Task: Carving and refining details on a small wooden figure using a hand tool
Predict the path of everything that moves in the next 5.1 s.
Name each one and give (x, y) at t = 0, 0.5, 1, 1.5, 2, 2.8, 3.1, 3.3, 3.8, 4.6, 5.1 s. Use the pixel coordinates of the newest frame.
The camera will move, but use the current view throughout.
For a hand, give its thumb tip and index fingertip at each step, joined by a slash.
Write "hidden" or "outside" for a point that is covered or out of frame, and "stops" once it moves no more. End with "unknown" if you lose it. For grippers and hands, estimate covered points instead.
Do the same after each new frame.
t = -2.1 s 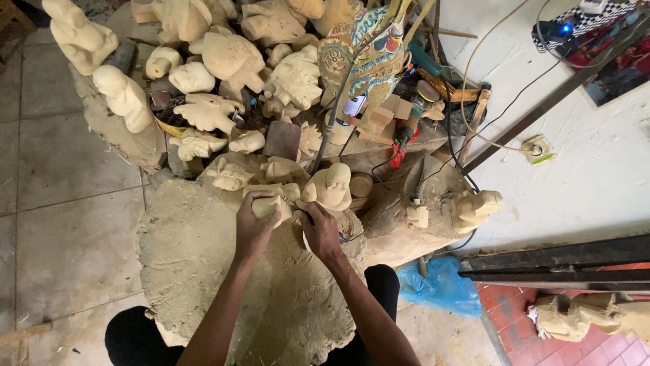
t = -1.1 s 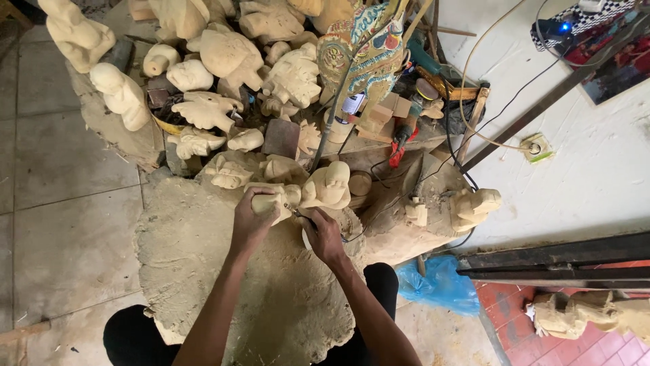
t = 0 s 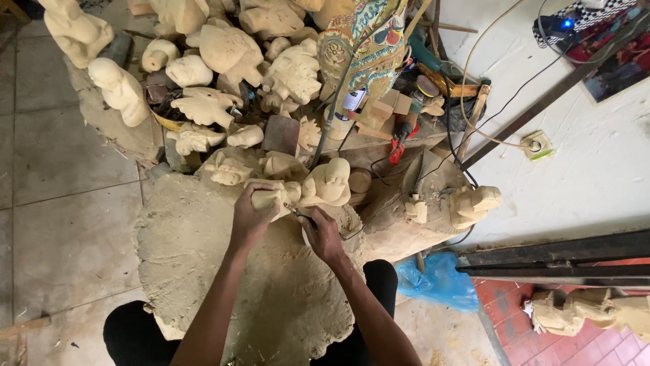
left hand: (283, 202)/(278, 188) (285, 205)/(279, 189) (285, 204)/(277, 188) (285, 202)/(277, 187) (288, 200)/(282, 184) (297, 201)/(282, 171) (298, 187)/(279, 170) (299, 184)/(277, 169) (287, 164)/(276, 158) stops

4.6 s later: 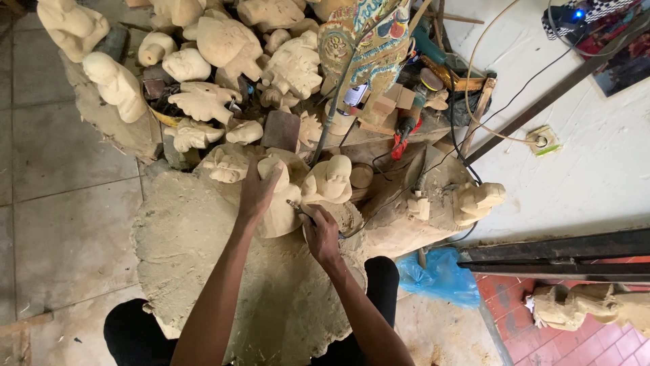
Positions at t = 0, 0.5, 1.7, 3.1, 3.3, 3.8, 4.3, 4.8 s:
left hand: (285, 164)/(274, 159) (284, 162)/(273, 157) (283, 164)/(272, 160) (286, 163)/(274, 158) (284, 158)/(276, 159) (289, 177)/(288, 162) (293, 184)/(291, 163) (291, 207)/(281, 162)

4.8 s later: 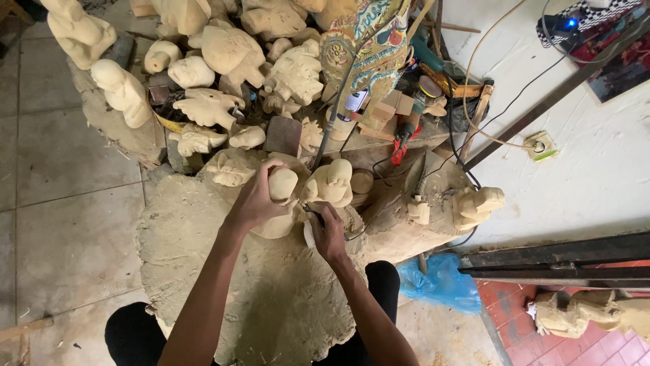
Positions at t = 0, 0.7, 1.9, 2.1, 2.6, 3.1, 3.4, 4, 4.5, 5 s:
small pale wooden figure: (279, 201) (288, 214) stops
left hand: (293, 209)/(284, 165) (303, 207)/(297, 168) (307, 226)/(302, 168) (307, 225)/(301, 169) (307, 226)/(301, 171) (309, 227)/(303, 170) (308, 230)/(301, 173) (307, 226)/(296, 173) (306, 222)/(294, 171) (303, 222)/(297, 172)

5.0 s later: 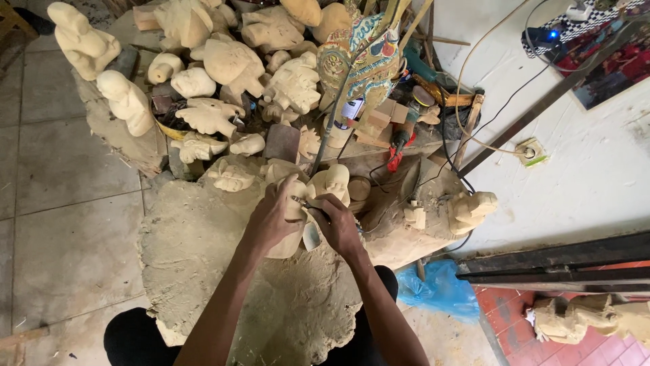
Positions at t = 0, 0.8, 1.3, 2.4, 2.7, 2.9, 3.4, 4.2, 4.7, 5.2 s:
corded rotary carving tool: (315, 208) (318, 205) (315, 211) (314, 210) (319, 208) (317, 209) (318, 211) (317, 218) stops

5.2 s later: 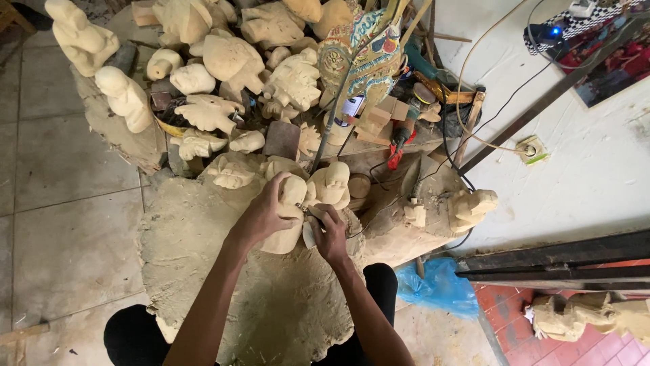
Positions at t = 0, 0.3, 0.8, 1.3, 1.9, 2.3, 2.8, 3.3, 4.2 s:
left hand: (300, 225)/(290, 173) (289, 199)/(279, 173) (292, 184)/(279, 166) (289, 180)/(275, 161) stops
right hand: (310, 216)/(309, 209) (310, 218)/(312, 212) (312, 217)/(313, 213) (311, 211)/(316, 220) (306, 215)/(312, 215) (304, 218)/(310, 216) (313, 210)/(317, 217) (304, 220)/(310, 223) (301, 226)/(305, 222)

